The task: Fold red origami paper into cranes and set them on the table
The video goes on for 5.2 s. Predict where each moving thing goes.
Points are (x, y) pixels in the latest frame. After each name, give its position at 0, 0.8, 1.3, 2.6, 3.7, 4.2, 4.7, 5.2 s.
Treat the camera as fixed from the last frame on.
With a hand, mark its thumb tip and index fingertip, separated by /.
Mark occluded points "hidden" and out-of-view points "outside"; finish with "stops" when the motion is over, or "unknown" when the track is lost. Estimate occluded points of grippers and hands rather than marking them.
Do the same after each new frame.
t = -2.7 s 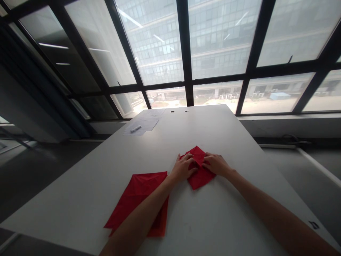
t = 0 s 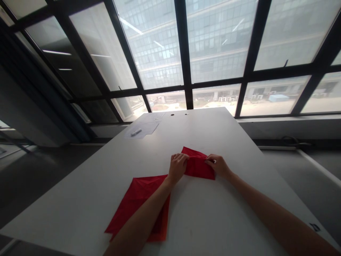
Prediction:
left hand: (187, 159)/(189, 160) (192, 163)/(194, 162) (192, 166)/(194, 159) (193, 169)/(193, 165) (193, 164)/(196, 163) (182, 155)/(181, 151) (186, 158)/(186, 152) (188, 160)/(187, 153)
right hand: (206, 160)/(206, 162) (203, 162)/(203, 164) (206, 159)/(205, 161) (199, 175)/(201, 173) (205, 165)/(204, 166) (206, 161)/(203, 162) (206, 159)/(205, 159) (206, 158)/(205, 158)

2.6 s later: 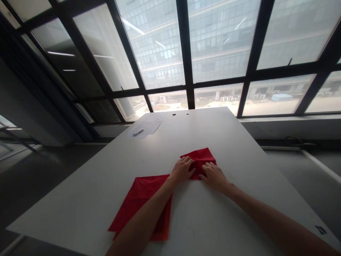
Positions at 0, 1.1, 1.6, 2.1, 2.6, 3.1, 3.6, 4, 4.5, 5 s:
left hand: (195, 169)/(195, 164) (195, 164)/(198, 163) (184, 154)/(183, 150) (188, 157)/(188, 151) (190, 159)/(189, 153) (195, 161)/(194, 159) (195, 162)/(194, 159) (191, 158)/(191, 154) (191, 156)/(193, 156) (191, 156)/(193, 157)
right hand: (201, 175)/(203, 173) (207, 165)/(206, 165) (208, 161)/(205, 162) (208, 158)/(206, 159) (208, 158)/(207, 158) (206, 160)/(205, 161) (206, 160)/(204, 160) (208, 157)/(207, 158) (211, 157)/(207, 156) (205, 163)/(205, 162)

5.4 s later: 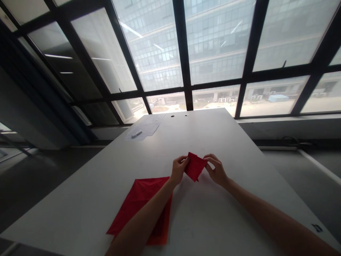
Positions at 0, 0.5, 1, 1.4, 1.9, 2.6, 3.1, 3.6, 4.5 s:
red origami paper sheet: (194, 166) (194, 164) (197, 167) (198, 167) (197, 167) (199, 172) (198, 173) (199, 172) (202, 169)
left hand: (190, 157)/(191, 158) (194, 163)/(192, 160) (197, 165)/(197, 161) (199, 168)/(198, 162) (191, 159)/(192, 160) (204, 180)/(201, 161) (197, 172)/(199, 160) (202, 181)/(199, 161) (200, 175)/(201, 163)
right hand: (205, 162)/(202, 163) (200, 164)/(199, 164) (201, 162)/(201, 161) (201, 163)/(202, 156) (200, 166)/(200, 157) (202, 168)/(197, 160) (201, 175)/(196, 163) (207, 166)/(202, 157) (212, 162)/(209, 153)

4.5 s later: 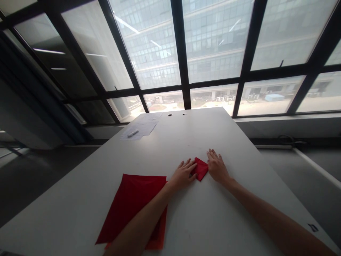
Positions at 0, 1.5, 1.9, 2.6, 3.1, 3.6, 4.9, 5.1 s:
left hand: (197, 175)/(198, 163) (200, 182)/(198, 172) (199, 177)/(198, 173) (196, 170)/(198, 169) (198, 174)/(204, 169) (202, 179)/(207, 169) (195, 172)/(198, 166) (195, 171)/(198, 158)
right hand: (209, 162)/(206, 153) (206, 166)/(199, 163) (206, 169)/(200, 171) (202, 168)/(200, 170) (204, 167)/(204, 168) (211, 161)/(210, 162) (205, 166)/(200, 165) (205, 168)/(200, 169)

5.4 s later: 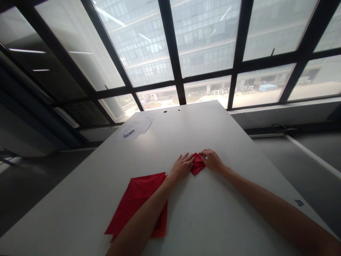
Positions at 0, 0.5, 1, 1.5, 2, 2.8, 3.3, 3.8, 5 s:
left hand: (193, 164)/(196, 157) (197, 168)/(202, 159) (196, 169)/(201, 161) (198, 171)/(201, 159) (189, 160)/(190, 153) (194, 167)/(196, 153) (193, 165)/(197, 158) (195, 162)/(193, 154) (194, 162)/(195, 162)
right hand: (201, 157)/(198, 158) (202, 158)/(198, 153) (203, 159)/(199, 151) (198, 173)/(196, 158) (198, 173)/(196, 159) (202, 166)/(201, 159) (204, 165)/(203, 163) (205, 163)/(203, 163) (203, 164)/(201, 165)

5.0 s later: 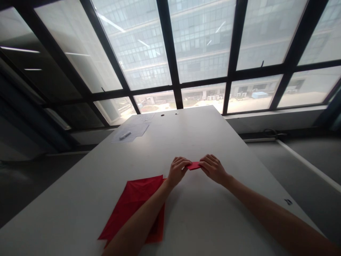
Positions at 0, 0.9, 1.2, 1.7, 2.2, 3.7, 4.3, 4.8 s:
left hand: (191, 165)/(192, 165) (192, 169)/(193, 170) (189, 169)/(194, 166) (190, 168)/(191, 167) (188, 168)/(194, 166) (196, 173)/(198, 162) stops
right hand: (200, 166)/(198, 168) (199, 170)/(198, 171) (200, 166)/(200, 166) (201, 166)/(202, 165) (201, 163)/(201, 162) (201, 168)/(198, 159) (196, 175)/(195, 163) (196, 175)/(195, 164)

